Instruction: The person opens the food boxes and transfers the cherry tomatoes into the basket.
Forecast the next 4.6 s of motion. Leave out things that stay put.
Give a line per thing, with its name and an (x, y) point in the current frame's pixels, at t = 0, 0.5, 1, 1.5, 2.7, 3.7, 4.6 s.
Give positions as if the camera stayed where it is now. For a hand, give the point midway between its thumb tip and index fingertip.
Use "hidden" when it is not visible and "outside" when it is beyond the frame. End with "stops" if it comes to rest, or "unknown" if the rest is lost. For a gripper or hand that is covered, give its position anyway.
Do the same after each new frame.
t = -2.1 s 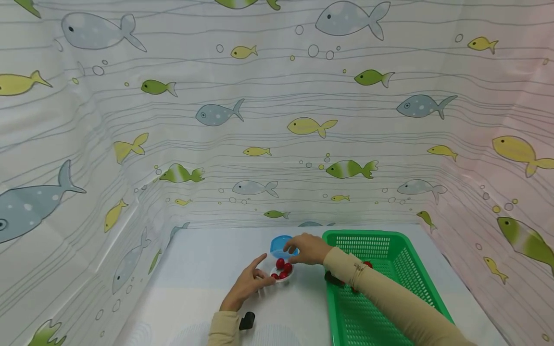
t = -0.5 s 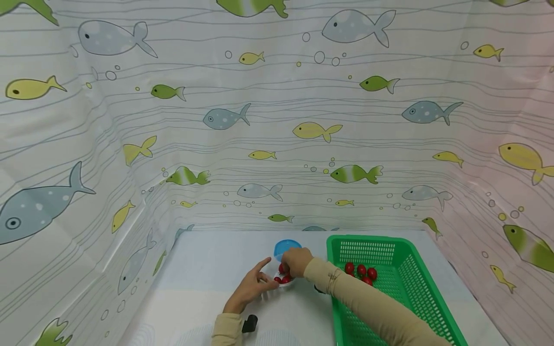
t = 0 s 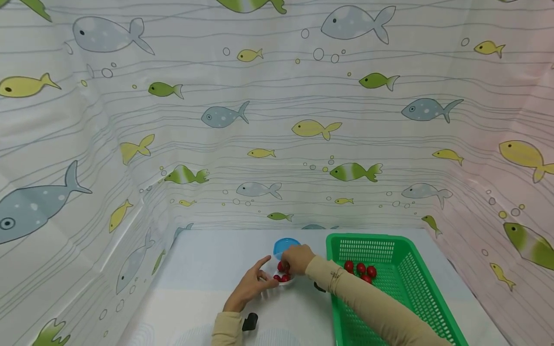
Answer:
red cherry tomato: (287, 267) (288, 264) (289, 262) (293, 259) (366, 278) (380, 288) hidden
right hand: (281, 272) (281, 269) (280, 268) (288, 262) (358, 277) (369, 296) (329, 262)

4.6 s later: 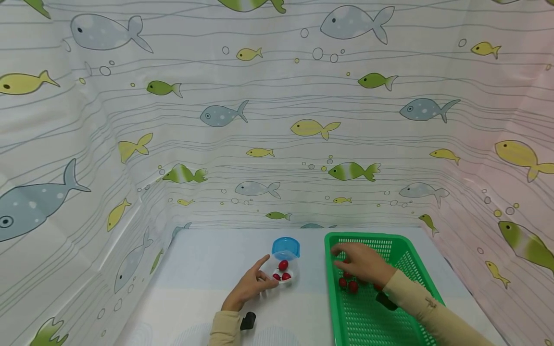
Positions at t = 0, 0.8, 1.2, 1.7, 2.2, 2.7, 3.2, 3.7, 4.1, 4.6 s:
red cherry tomato: (286, 276) (286, 276) (286, 276) (285, 278) (284, 277) (283, 276) (282, 269) (285, 259) (295, 258) (318, 262)
right hand: (327, 261) (283, 265) (278, 273) (278, 278) (279, 280) (277, 279) (274, 272) (278, 263) (289, 261) (311, 265)

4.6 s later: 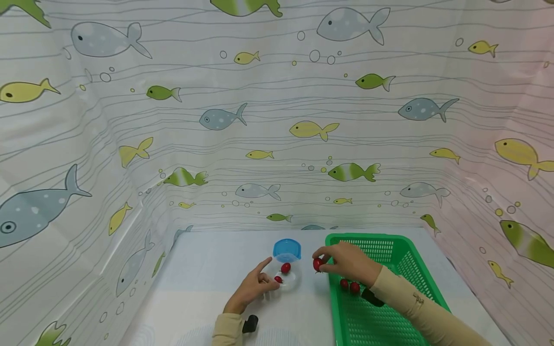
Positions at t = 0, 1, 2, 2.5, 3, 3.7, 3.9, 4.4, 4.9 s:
red cherry tomato: (318, 263) (361, 278) (365, 291) stops
right hand: (311, 266) (355, 280) (360, 296) (358, 284) (343, 266) (327, 253) (317, 249) (302, 246) (285, 253)

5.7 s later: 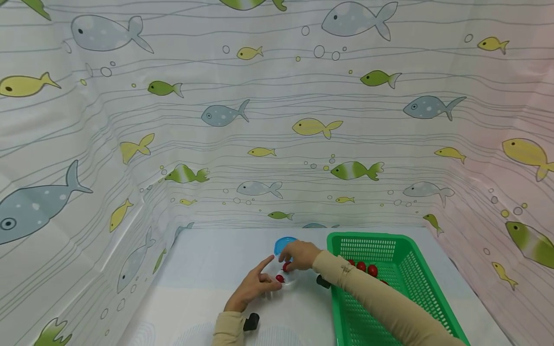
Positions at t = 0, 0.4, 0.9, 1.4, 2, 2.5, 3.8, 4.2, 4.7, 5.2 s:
red cherry tomato: (287, 266) (287, 268) (287, 273) (287, 272) (284, 265) (292, 256) (365, 275) (375, 286) (381, 294) (384, 300)
right hand: (278, 268) (279, 271) (280, 276) (279, 276) (277, 270) (286, 260) (355, 273) (370, 291) (376, 300) (374, 296)

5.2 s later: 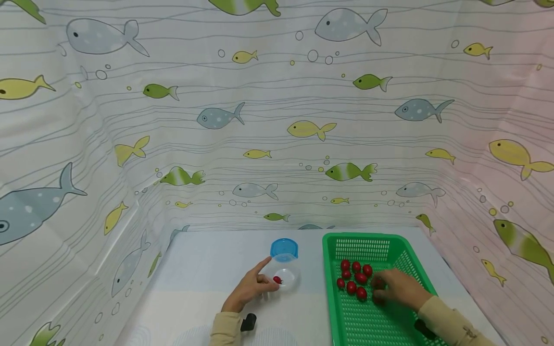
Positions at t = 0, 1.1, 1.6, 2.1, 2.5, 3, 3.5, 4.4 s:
red cherry tomato: (277, 280) (277, 280) (277, 280) (277, 280) (277, 280) (278, 281) (277, 279) (293, 256)
right hand: (369, 295) (305, 258) (284, 258) (273, 270) (272, 279) (271, 285) (271, 283) (286, 260)

